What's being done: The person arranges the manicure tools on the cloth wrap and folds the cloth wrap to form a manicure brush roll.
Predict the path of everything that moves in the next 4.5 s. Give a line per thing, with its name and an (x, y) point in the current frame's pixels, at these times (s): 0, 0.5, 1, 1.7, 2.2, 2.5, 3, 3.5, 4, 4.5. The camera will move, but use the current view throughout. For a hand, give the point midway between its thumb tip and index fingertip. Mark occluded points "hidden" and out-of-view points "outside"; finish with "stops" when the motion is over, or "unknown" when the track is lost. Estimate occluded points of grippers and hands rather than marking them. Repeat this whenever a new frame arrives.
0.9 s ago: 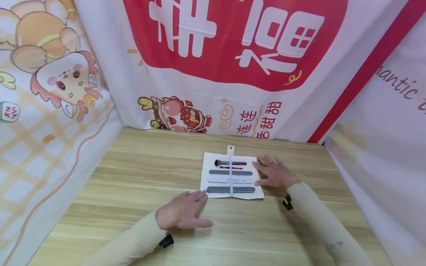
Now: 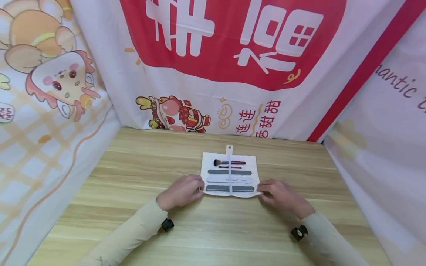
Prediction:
white cloth wrap with manicure tools: (230, 175) (230, 169) (230, 167) (229, 166) (230, 163) stops
left hand: (200, 192) (201, 174) (202, 166) (210, 173) (209, 160) (207, 156) (222, 159) stops
right hand: (254, 193) (256, 179) (253, 173) (246, 174) (246, 165) (247, 162) (246, 161) (230, 147) (227, 148) (228, 155)

